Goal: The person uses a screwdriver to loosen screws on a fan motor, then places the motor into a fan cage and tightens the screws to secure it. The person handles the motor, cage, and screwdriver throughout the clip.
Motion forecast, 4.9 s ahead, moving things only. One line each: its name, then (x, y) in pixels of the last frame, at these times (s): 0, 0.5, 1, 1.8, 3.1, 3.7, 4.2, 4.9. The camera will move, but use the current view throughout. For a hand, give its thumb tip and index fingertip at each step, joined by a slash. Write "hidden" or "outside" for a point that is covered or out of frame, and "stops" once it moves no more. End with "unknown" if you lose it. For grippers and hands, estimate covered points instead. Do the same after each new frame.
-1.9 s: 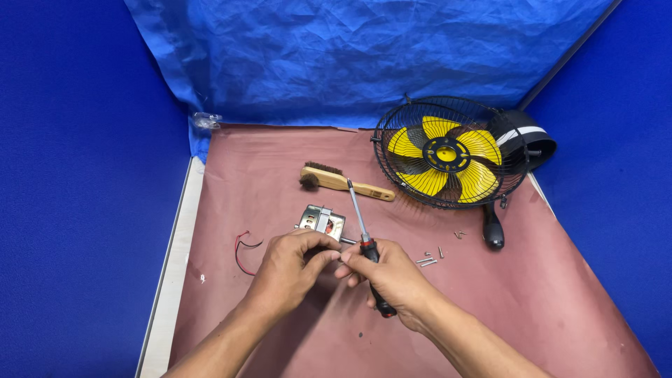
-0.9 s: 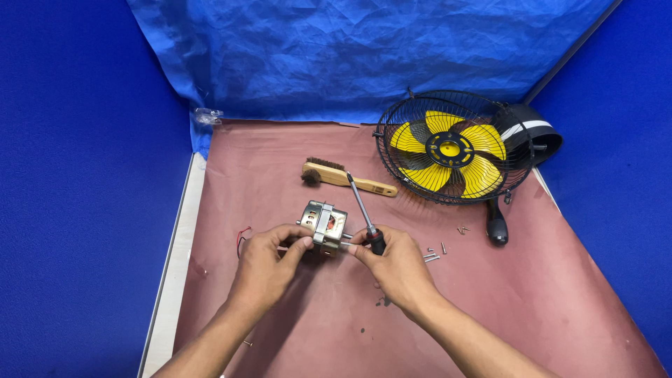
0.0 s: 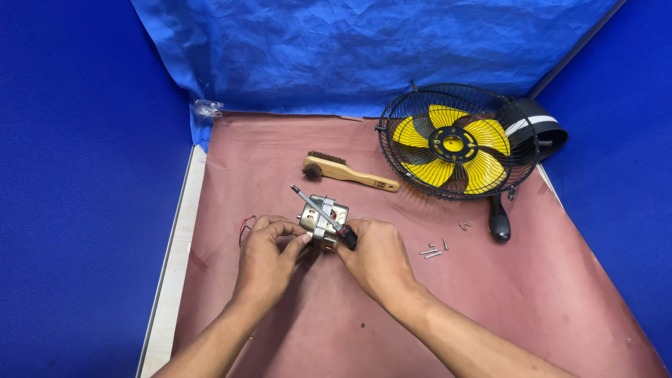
right hand: (340, 246)/(342, 236) (332, 244)/(339, 235) (335, 251)/(326, 237) stops

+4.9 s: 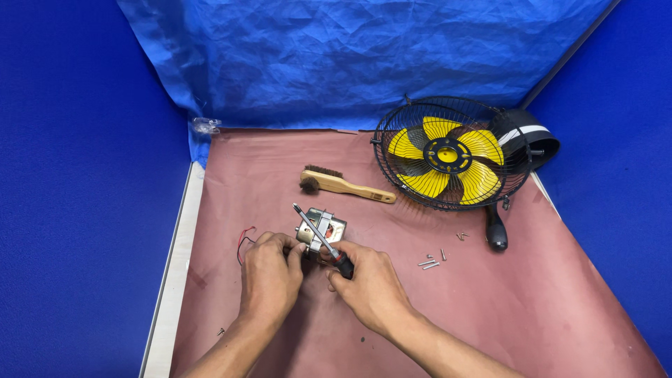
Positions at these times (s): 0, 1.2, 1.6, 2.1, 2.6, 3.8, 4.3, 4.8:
screwdriver with black and red handle: (340, 258) (355, 251) (355, 250) (378, 288) (380, 291) (382, 293) (379, 292) (375, 289)
left hand: (299, 246)/(295, 249) (322, 266)/(301, 247) (314, 256)/(300, 249) stops
right hand: (331, 272)/(323, 252) (337, 269)/(332, 257) (338, 269)/(334, 257) (377, 306)/(378, 279) (381, 312)/(379, 282) (381, 306)/(375, 287) (379, 307)/(372, 283) (378, 299)/(371, 281)

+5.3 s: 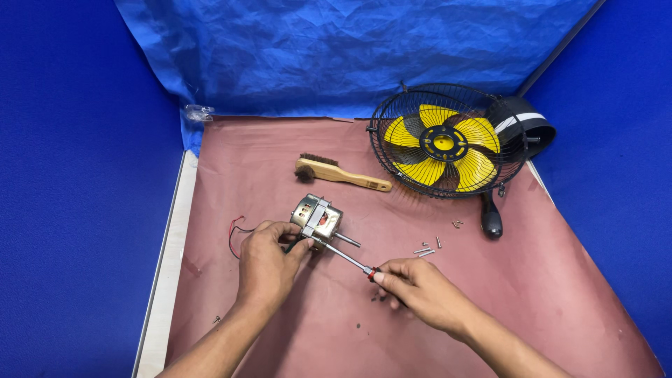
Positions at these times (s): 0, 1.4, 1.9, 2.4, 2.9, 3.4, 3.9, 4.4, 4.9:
right hand: (373, 280)/(373, 289) (383, 275)/(383, 287) (381, 289)/(388, 285) (385, 275)/(385, 289) (389, 271)/(383, 298) (388, 268)/(382, 290) (389, 268)/(381, 292) (379, 288)/(387, 282) (389, 279)/(391, 285)

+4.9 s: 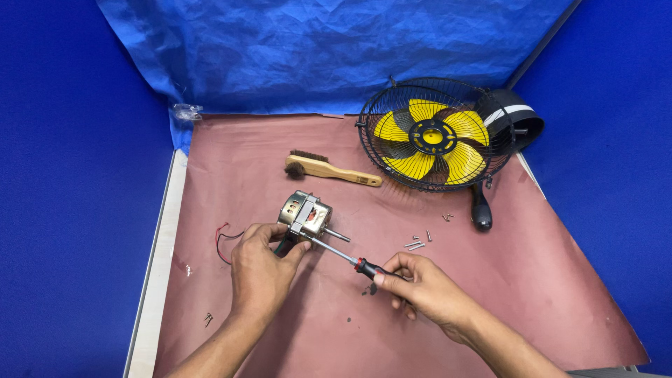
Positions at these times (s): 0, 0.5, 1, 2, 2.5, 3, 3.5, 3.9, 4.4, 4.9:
right hand: (379, 278)/(382, 284) (372, 287)/(383, 283) (379, 276)/(380, 282) (377, 288)/(393, 284) (377, 290)/(386, 284) (388, 271)/(389, 287) (380, 262)/(382, 296) (385, 267)/(387, 293) (386, 267)/(392, 276) (370, 288)/(381, 282)

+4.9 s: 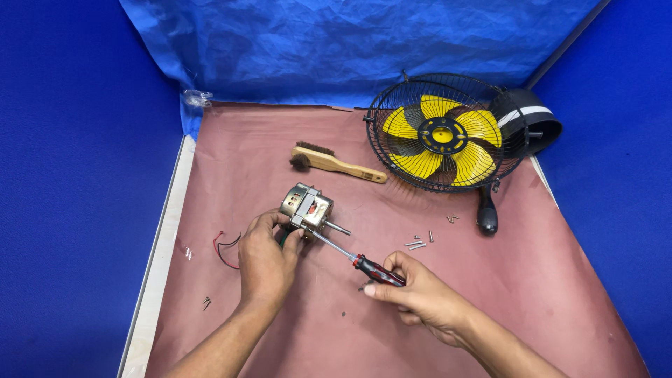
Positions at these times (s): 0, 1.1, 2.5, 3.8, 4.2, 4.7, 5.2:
screwdriver with black and red handle: (359, 261) (360, 262) (361, 258) (360, 251) (363, 250) (362, 248) (365, 245)
right hand: (369, 285)/(382, 279) (379, 266)/(372, 287) (370, 283)/(381, 275) (385, 253)/(383, 272) (384, 244)/(385, 265) (385, 266)/(393, 258) (391, 265)/(398, 262)

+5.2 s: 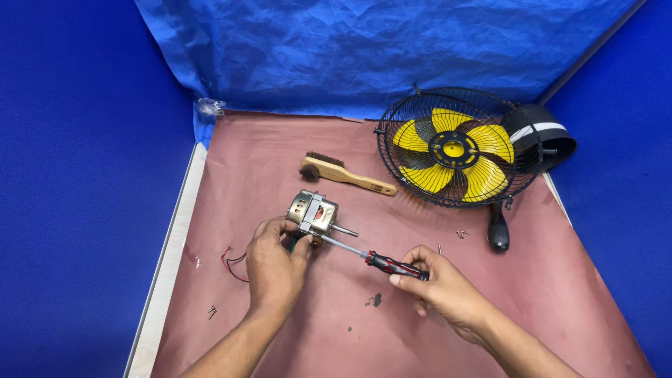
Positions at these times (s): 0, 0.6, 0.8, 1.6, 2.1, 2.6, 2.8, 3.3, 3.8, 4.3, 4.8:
left hand: (307, 240)/(293, 229) (304, 238)/(293, 226) (291, 235)/(290, 227) (303, 239)/(294, 223) stops
right hand: (397, 280)/(405, 276) (392, 276)/(393, 271) (390, 277)/(392, 272) (390, 278)/(390, 276) (387, 283)/(395, 272) (394, 280)/(403, 268) (396, 263)/(398, 286) (399, 274)/(402, 265) (397, 276)/(404, 277) (399, 262)/(400, 279) (398, 279)/(403, 268)

